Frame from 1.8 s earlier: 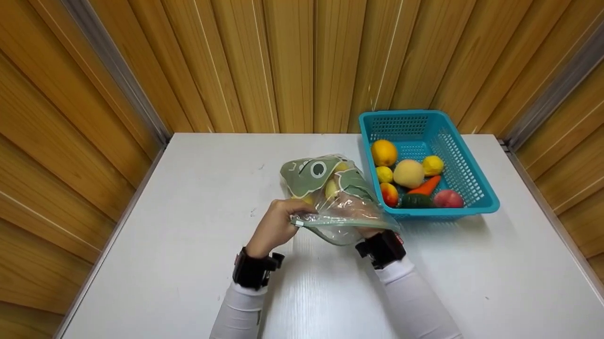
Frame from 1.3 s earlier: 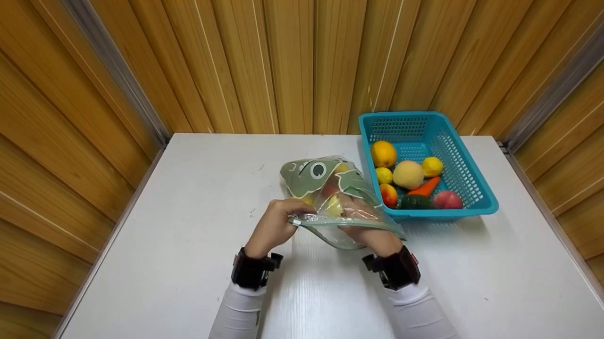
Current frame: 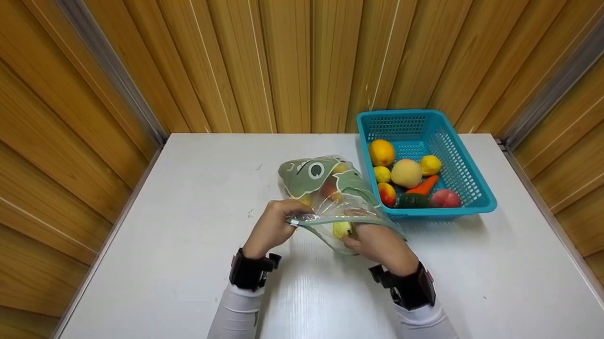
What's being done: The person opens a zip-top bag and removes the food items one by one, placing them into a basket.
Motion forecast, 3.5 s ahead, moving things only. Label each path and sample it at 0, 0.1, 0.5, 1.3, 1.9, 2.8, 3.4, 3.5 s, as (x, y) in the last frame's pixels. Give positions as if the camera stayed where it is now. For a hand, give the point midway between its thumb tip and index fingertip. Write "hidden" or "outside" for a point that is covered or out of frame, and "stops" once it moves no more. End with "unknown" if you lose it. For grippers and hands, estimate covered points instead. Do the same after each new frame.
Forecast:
pale yellow-green toy cabbage: (343, 228) (343, 229) (346, 234) (356, 242) (364, 244) (385, 197) (411, 136) (412, 133)
right hand: (346, 227) (347, 228) (353, 243) (357, 245) (366, 244) (397, 198) (420, 134) (421, 131)

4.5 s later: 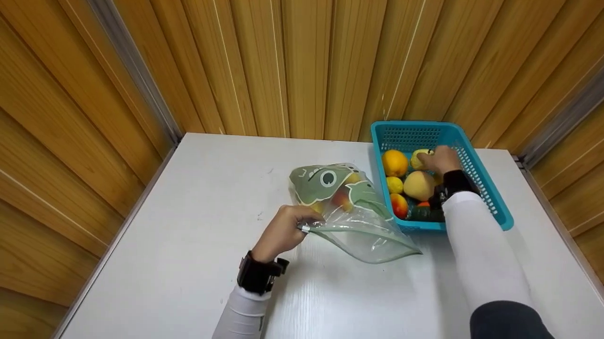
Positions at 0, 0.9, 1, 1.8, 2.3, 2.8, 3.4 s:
right hand: (431, 160) (435, 168) (436, 164) (417, 164) (391, 204) (372, 231) (360, 254)

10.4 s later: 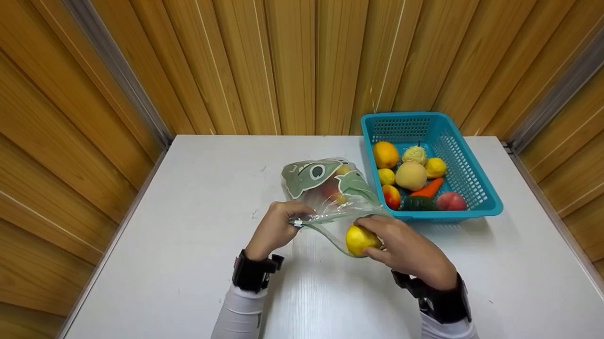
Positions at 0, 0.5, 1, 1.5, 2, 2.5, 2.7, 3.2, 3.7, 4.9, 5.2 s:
yellow toy pear: (362, 240) (371, 239) (389, 221) (404, 189) (419, 152) (431, 125) (433, 122) (436, 129) (433, 141) (402, 142) (402, 142)
right hand: (360, 240) (372, 238) (395, 223) (412, 189) (429, 153) (441, 127) (444, 123) (445, 129) (442, 140) (439, 125) (425, 120)

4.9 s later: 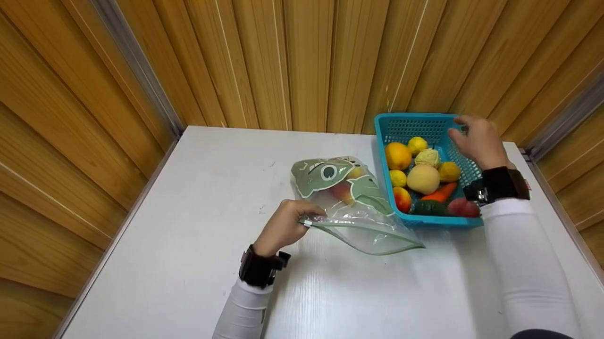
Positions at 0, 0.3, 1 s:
right hand: (457, 129) (443, 125) (396, 174)

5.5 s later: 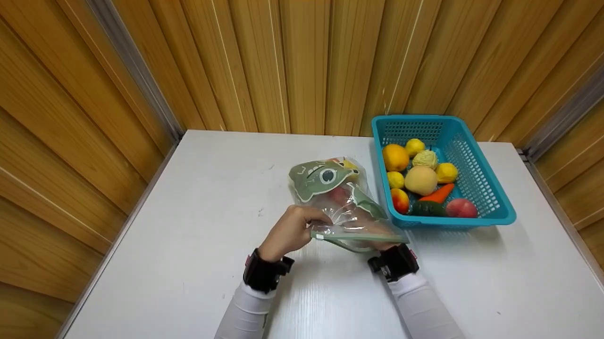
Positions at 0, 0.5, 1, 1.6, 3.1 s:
red and yellow toy pear: hidden hidden (340, 220) (350, 233) (374, 231)
left hand: (331, 232) (330, 230) (327, 228) (322, 227) (317, 225)

